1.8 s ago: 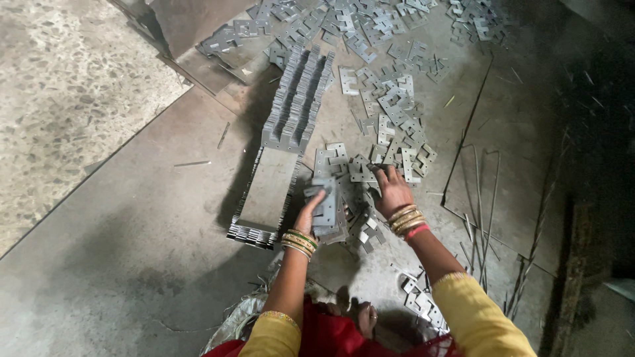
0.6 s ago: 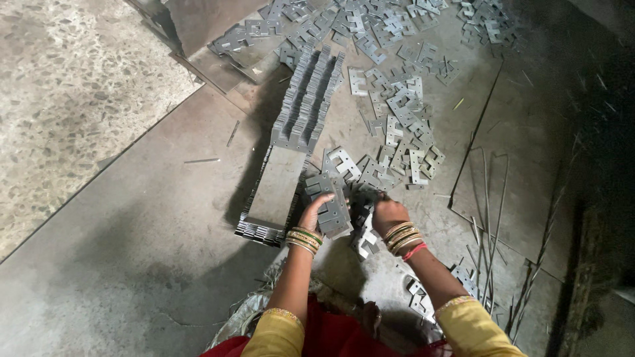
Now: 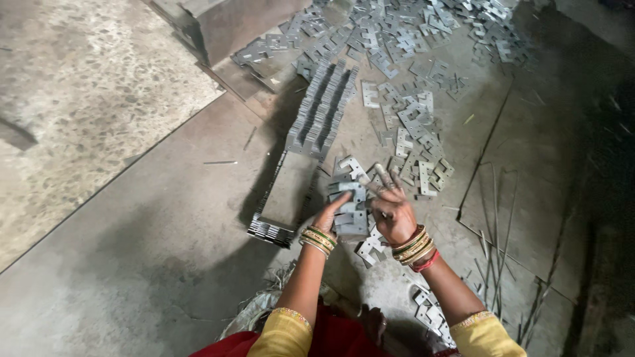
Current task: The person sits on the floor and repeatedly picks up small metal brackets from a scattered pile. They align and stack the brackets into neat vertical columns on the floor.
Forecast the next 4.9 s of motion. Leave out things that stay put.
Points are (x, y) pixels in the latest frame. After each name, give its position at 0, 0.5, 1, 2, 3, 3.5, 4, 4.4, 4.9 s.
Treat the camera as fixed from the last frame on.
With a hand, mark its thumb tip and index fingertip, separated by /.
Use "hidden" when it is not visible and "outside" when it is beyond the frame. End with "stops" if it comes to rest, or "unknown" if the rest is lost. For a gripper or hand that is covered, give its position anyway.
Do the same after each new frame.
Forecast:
stack of E-shaped metal brackets: (350, 208) (325, 182) (297, 200) (280, 198) (289, 189) (301, 152) stops
left hand: (347, 194)/(356, 195) (319, 199)/(316, 161) (291, 218)/(292, 186) (251, 158)/(276, 161) (276, 169)/(262, 157) (296, 181)/(274, 156) (302, 186)/(280, 162) (305, 184)/(279, 166) (307, 178)/(283, 163)
right hand: (377, 204)/(366, 203) (318, 202)/(334, 182) (304, 215)/(314, 176) (274, 224)/(313, 176) (291, 213)/(288, 179) (317, 166)/(332, 130) (353, 212)/(354, 189) (407, 220)/(415, 212) (385, 239)/(410, 230)

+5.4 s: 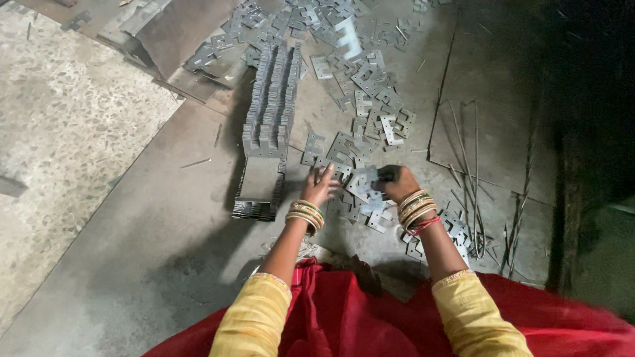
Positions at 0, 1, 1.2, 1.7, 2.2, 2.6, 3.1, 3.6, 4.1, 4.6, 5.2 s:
stack of E-shaped metal brackets: (363, 183) (321, 194) (320, 193) (320, 196) (311, 201) (308, 204) (310, 204) (314, 199) (315, 200) (314, 200) (326, 202)
left hand: (329, 167)/(330, 172) (313, 179)/(331, 184) (315, 182)/(326, 183) (307, 175)/(321, 181) (316, 193)/(314, 186) (314, 194)/(313, 190) (290, 181)/(306, 187) (311, 192)/(316, 188) (296, 174)/(322, 184) (298, 173)/(323, 186) (310, 176)/(331, 188)
right hand: (375, 186)/(377, 177) (360, 186)/(375, 172) (370, 191)/(377, 180) (350, 179)/(348, 164) (341, 181)/(340, 164) (343, 179)/(344, 165) (346, 182)/(341, 171) (362, 193)/(371, 186) (351, 197)/(367, 185) (363, 195)/(367, 188) (390, 209)/(415, 191)

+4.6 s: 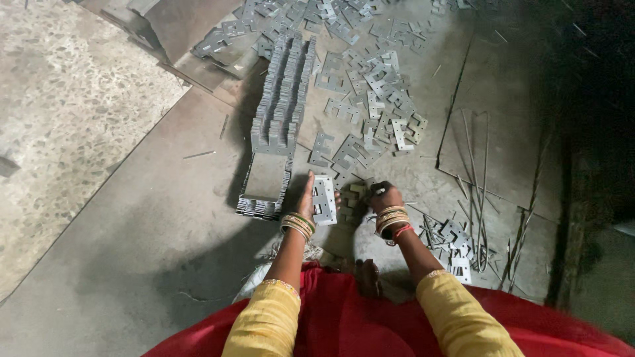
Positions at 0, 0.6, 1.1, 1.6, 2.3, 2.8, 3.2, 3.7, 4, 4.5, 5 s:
stack of E-shaped metal brackets: (323, 199) (335, 202) (337, 203) (344, 204) (338, 206) (333, 194) (325, 200) (323, 198) (317, 194) (322, 199) (324, 199)
left hand: (309, 172)/(332, 185) (320, 175)/(340, 188) (330, 176)/(344, 191) (332, 176)/(347, 186) (330, 176)/(327, 184) (307, 168)/(330, 173) (302, 170)/(318, 180) (306, 167)/(330, 182) (298, 165)/(320, 176) (303, 168)/(324, 178) (318, 174)/(329, 182)
right hand: (371, 197)/(375, 190) (398, 212)/(424, 195) (400, 218)/(418, 203) (371, 193)/(366, 175) (378, 205)/(375, 194) (361, 193)/(361, 183) (363, 205)/(377, 191) (354, 204)/(346, 188) (346, 211)/(333, 198) (359, 193)/(358, 179) (371, 203)/(376, 193)

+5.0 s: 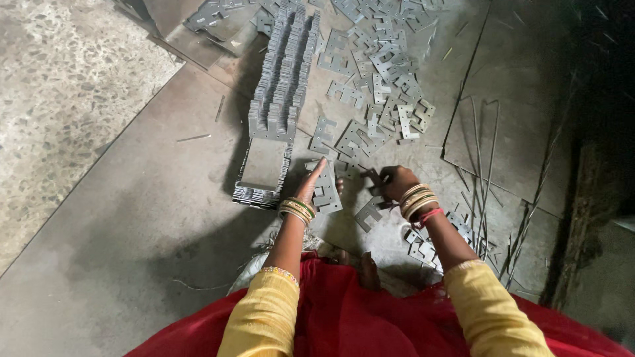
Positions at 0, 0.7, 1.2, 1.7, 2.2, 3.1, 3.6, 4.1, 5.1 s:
stack of E-shaped metal brackets: (325, 186) (325, 187) (311, 177) (323, 184) (325, 183) (306, 187) (315, 184) (312, 186) (322, 185)
left hand: (320, 160)/(331, 169) (322, 164)/(326, 164) (301, 156)/(307, 158) (313, 158)/(324, 163) (311, 155)/(325, 162) (309, 170)/(317, 172) (320, 165)/(319, 165) (306, 164)/(307, 159) (333, 181)/(316, 169)
right hand: (373, 191)/(378, 181) (370, 195)/(379, 188) (336, 145)/(355, 131) (370, 178)/(371, 166) (375, 189)/(385, 172) (307, 130)/(325, 107) (349, 191)/(348, 175) (349, 187)/(352, 184) (338, 231)/(330, 212)

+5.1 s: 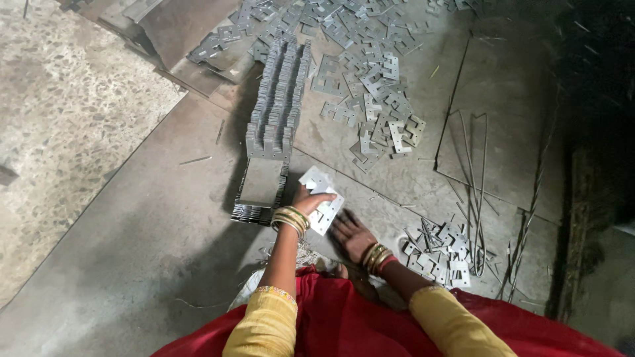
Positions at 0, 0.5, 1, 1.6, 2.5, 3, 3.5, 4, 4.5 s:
stack of E-shaped metal brackets: (321, 200) (372, 212) (345, 210) (350, 208) (367, 212) (332, 186) (263, 175) (257, 160) (254, 161)
long bent metal rod: (476, 184) (476, 184) (476, 184) (476, 184) (476, 184) (476, 184) (476, 184) (465, 171) (401, 93)
left hand: (332, 196)/(315, 185) (355, 212)/(360, 203) (345, 190)/(341, 195) (328, 180)/(333, 172) (355, 215)/(359, 202) (339, 200)/(328, 181) (251, 178)/(264, 170) (257, 177)/(271, 135) (286, 199)/(289, 157)
right hand: (339, 245)/(331, 226) (372, 228)/(390, 194) (359, 222)/(369, 197) (356, 223)/(378, 185) (370, 225)/(389, 195) (363, 226)/(383, 200) (390, 212)/(405, 191) (460, 218)/(472, 215) (402, 124)/(413, 117)

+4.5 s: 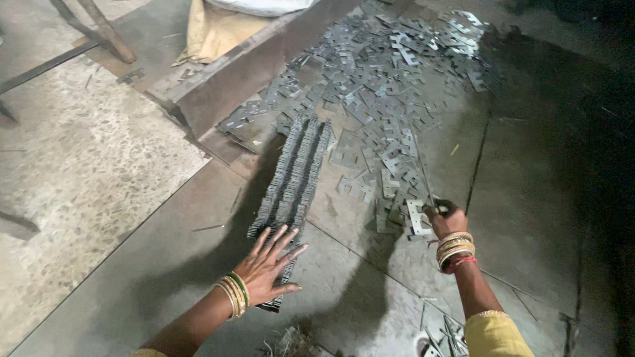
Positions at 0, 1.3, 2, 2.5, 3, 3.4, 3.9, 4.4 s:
long bent metal rod: (426, 177) (370, 120) (397, 153) (384, 163) (383, 140) (368, 115) (436, 138) (421, 125)
left hand: (299, 287)/(306, 242) (293, 294)/(301, 259) (294, 291)/(304, 256) (295, 290)/(304, 255) (298, 291)/(307, 256) (297, 291)/(304, 259) (302, 287)/(310, 253) (305, 286)/(312, 253)
right hand: (426, 209)/(437, 202) (395, 130)/(397, 121) (450, 179)/(448, 178) (428, 201)/(426, 191) (413, 179)/(417, 172) (401, 150)/(408, 151) (458, 188)/(465, 189) (423, 166)/(433, 168)

